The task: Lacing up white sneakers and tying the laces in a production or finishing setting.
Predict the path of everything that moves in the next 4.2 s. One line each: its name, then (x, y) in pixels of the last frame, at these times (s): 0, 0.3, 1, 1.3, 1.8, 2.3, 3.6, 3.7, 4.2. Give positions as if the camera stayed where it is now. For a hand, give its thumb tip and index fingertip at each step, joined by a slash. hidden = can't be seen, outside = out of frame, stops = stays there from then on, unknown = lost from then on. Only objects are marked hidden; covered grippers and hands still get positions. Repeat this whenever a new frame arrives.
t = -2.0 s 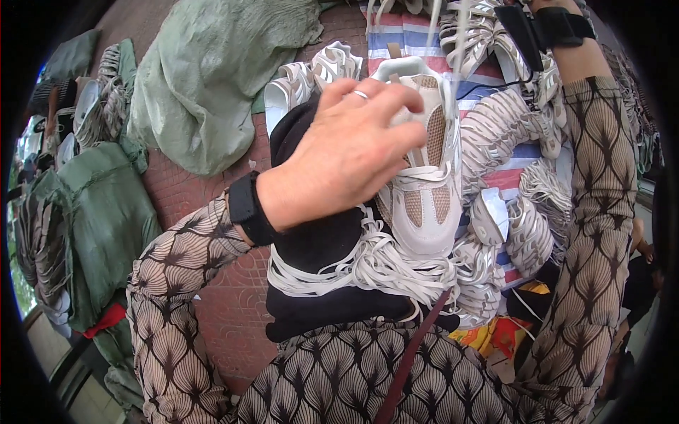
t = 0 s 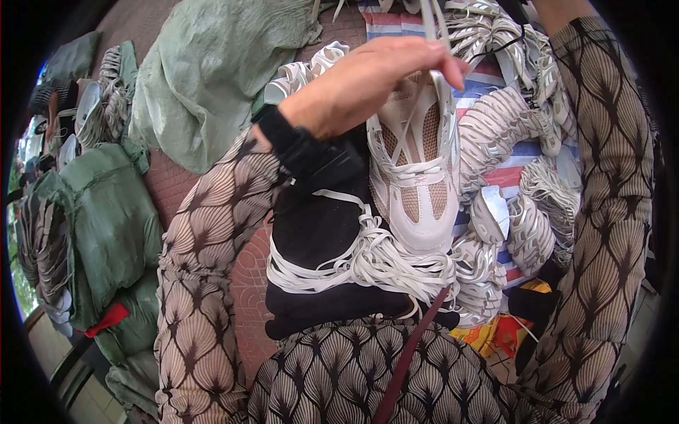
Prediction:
white flat shoelace: (416, 167) (431, 173) (408, 164) (435, 159) (421, 172) (415, 169) (432, 173) stops
left hand: (445, 47)/(457, 77) outside (77, 184)/(78, 168) (161, 136)/(167, 123) (367, 190)/(361, 188) (218, 93)/(232, 86) (384, 171)/(382, 166) (387, 171)/(377, 165) (400, 165)/(387, 159)

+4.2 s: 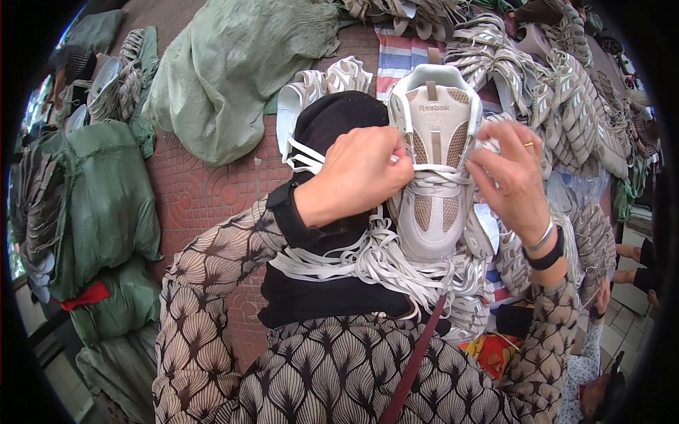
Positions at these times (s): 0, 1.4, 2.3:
white flat shoelace: (435, 172) (421, 168) (418, 165)
left hand: (403, 161)/(391, 156) (429, 51)/(397, 66) (437, 0)/(443, 16)
right hand: (479, 165)/(480, 157) outside outside

